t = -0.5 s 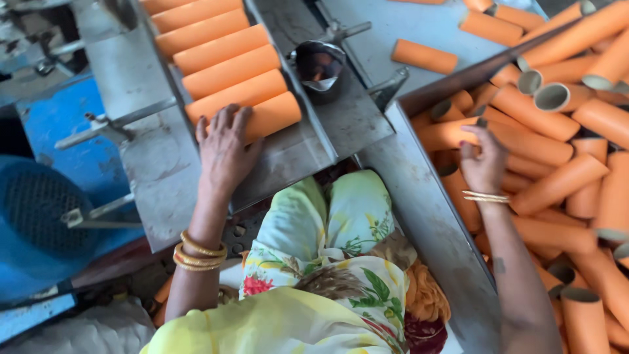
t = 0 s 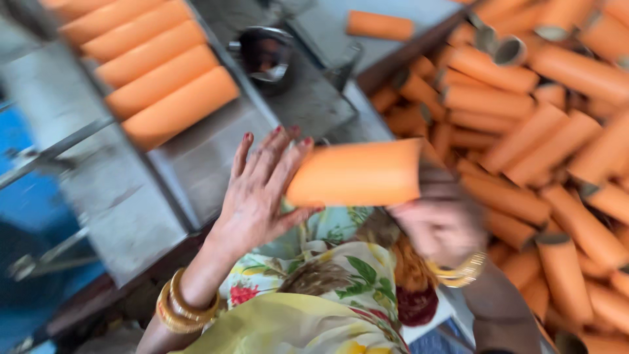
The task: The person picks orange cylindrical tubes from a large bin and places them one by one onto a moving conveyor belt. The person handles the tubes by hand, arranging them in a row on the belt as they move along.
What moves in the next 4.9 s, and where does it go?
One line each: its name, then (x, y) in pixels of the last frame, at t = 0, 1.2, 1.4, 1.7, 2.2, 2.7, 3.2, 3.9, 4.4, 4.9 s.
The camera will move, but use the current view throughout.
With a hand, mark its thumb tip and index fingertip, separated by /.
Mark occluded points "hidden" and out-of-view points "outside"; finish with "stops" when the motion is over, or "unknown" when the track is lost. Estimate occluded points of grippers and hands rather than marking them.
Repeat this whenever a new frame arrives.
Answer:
orange cardboard tube: (354, 174) (187, 99) (176, 103) (162, 87) (202, 65) (202, 65) (202, 65) hidden hidden hidden
orange cardboard tube: hidden (224, 120) (212, 123) (183, 112) (216, 95) (216, 95) (216, 95) (216, 95) hidden hidden
orange cardboard tube: hidden (407, 126) (412, 120) (479, 65) (470, 126) (382, 194) (348, 166) (405, 231) (276, 126) (216, 99)
orange cardboard tube: hidden hidden hidden (450, 148) (380, 222) (320, 249) (191, 116) (165, 61) stops
left hand: (307, 205)/(296, 142) (218, 150)/(194, 106) (216, 150)/(191, 108) (225, 150)/(203, 108) (370, 260)/(379, 192) (309, 277)/(325, 218) (202, 155)/(186, 102) (349, 253)/(361, 186) (270, 157)/(268, 103) (210, 130)/(194, 88)
right hand: (406, 197)/(410, 201) (426, 162)/(417, 147) (435, 161)/(433, 143) (462, 146)/(481, 131) (426, 241)/(444, 216) (395, 234)/(405, 220) (360, 208)/(364, 205) (438, 248)/(439, 242) (523, 209)/(532, 197) (511, 203)/(527, 196)

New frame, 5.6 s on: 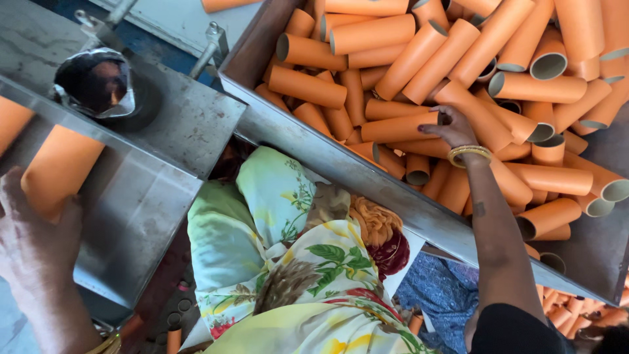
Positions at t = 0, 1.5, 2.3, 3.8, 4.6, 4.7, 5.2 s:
orange cardboard tube: (61, 170) outside outside hidden hidden hidden hidden
orange cardboard tube: (401, 128) (11, 280) outside outside outside outside hidden
orange cardboard tube: (475, 115) outside outside outside outside outside hidden
orange cardboard tube: hidden hidden hidden hidden (283, 139) (262, 156) (124, 164)
left hand: (75, 201)/(22, 181) (85, 227)/(9, 216) (72, 225)/(20, 208) (227, 209)/(224, 190) (277, 244)/(249, 184) (281, 256)/(221, 178) (110, 205)/(61, 176)
right hand: (420, 128)/(430, 112) (70, 166)/(39, 118) (113, 190)/(77, 143) (412, 136)/(419, 111) (310, 192)/(300, 156) (303, 208)/(282, 164) (384, 122)/(393, 92)

